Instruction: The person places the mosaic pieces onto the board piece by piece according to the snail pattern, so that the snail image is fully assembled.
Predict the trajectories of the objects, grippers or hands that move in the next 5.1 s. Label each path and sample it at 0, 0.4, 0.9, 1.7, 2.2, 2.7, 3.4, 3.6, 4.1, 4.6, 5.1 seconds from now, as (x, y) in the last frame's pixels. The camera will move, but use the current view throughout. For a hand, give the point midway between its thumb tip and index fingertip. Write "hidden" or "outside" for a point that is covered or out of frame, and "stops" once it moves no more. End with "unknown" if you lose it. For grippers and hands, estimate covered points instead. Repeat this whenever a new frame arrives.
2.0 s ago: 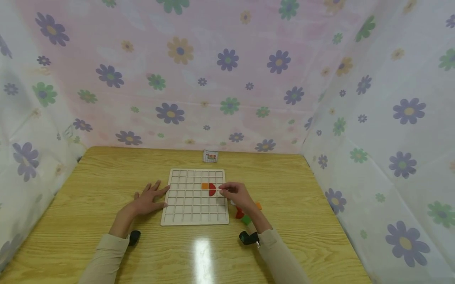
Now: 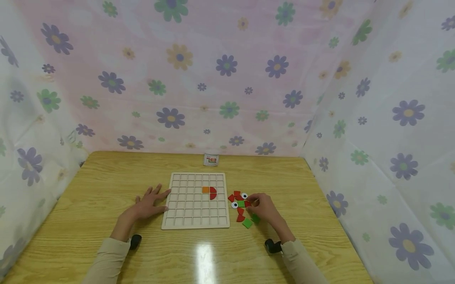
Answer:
orange square mosaic tile: (258, 209) (258, 209) (258, 209) (259, 209) (260, 207) (256, 204) (248, 203) (242, 205) (229, 205) (219, 205) (215, 199)
right hand: (250, 205) (255, 201) (264, 212) (266, 213) (267, 210) (263, 207) (255, 204) (249, 206) (235, 208) (226, 204) (221, 199)

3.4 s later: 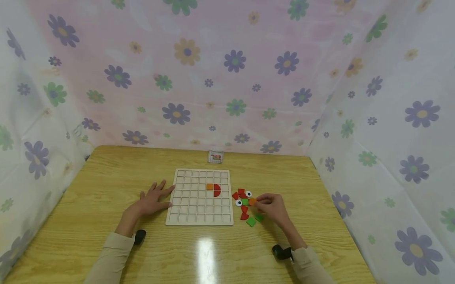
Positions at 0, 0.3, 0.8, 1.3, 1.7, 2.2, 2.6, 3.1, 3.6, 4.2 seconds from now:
orange square mosaic tile: (252, 202) (247, 203) (233, 204) (224, 203) (220, 197) (216, 194) (213, 193) stops
right hand: (259, 203) (253, 205) (239, 206) (230, 202) (225, 197) (222, 194) (218, 192) (217, 194) stops

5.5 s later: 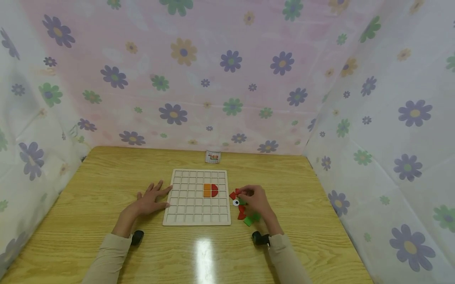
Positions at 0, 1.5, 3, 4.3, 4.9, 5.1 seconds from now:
red quarter-circle mosaic tile: (238, 191) (238, 192) (227, 191) (211, 193) stops
right hand: (243, 194) (241, 191) (229, 193) (216, 192) (212, 191) (212, 190)

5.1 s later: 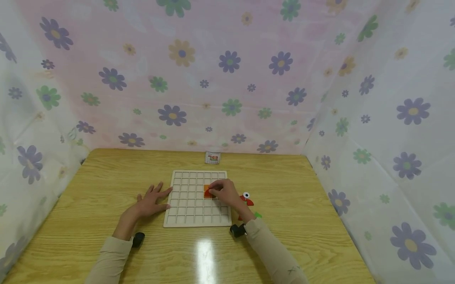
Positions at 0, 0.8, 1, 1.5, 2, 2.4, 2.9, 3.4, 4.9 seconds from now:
right hand: (212, 190) (206, 186) (205, 186) (205, 185) (204, 186) (203, 187) (203, 188) (207, 187) (254, 205)

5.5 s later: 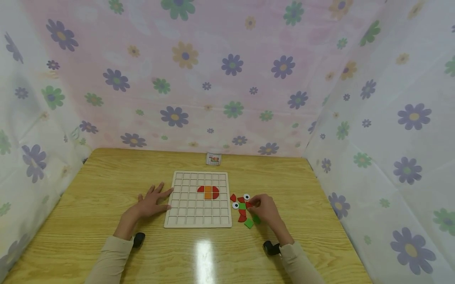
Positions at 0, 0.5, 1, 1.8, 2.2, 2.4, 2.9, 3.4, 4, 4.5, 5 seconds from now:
red quarter-circle mosaic tile: (249, 205) (248, 204) (247, 203) (243, 203) (238, 207) (237, 209) (233, 212) (229, 215) (226, 213) (222, 210) (215, 204)
right hand: (252, 208) (252, 206) (252, 205) (246, 203) (241, 208) (239, 210) (237, 212) (233, 217) (231, 215) (228, 211) (220, 205)

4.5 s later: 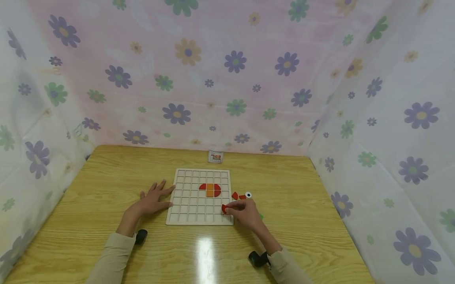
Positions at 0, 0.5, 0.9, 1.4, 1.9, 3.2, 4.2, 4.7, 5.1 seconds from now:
red quarter-circle mosaic tile: (224, 208) (217, 202) (211, 197) (204, 194) stops
right hand: (230, 209) (222, 203) (216, 198) (208, 195) (206, 193) (216, 191) (246, 199) (246, 201) (247, 203)

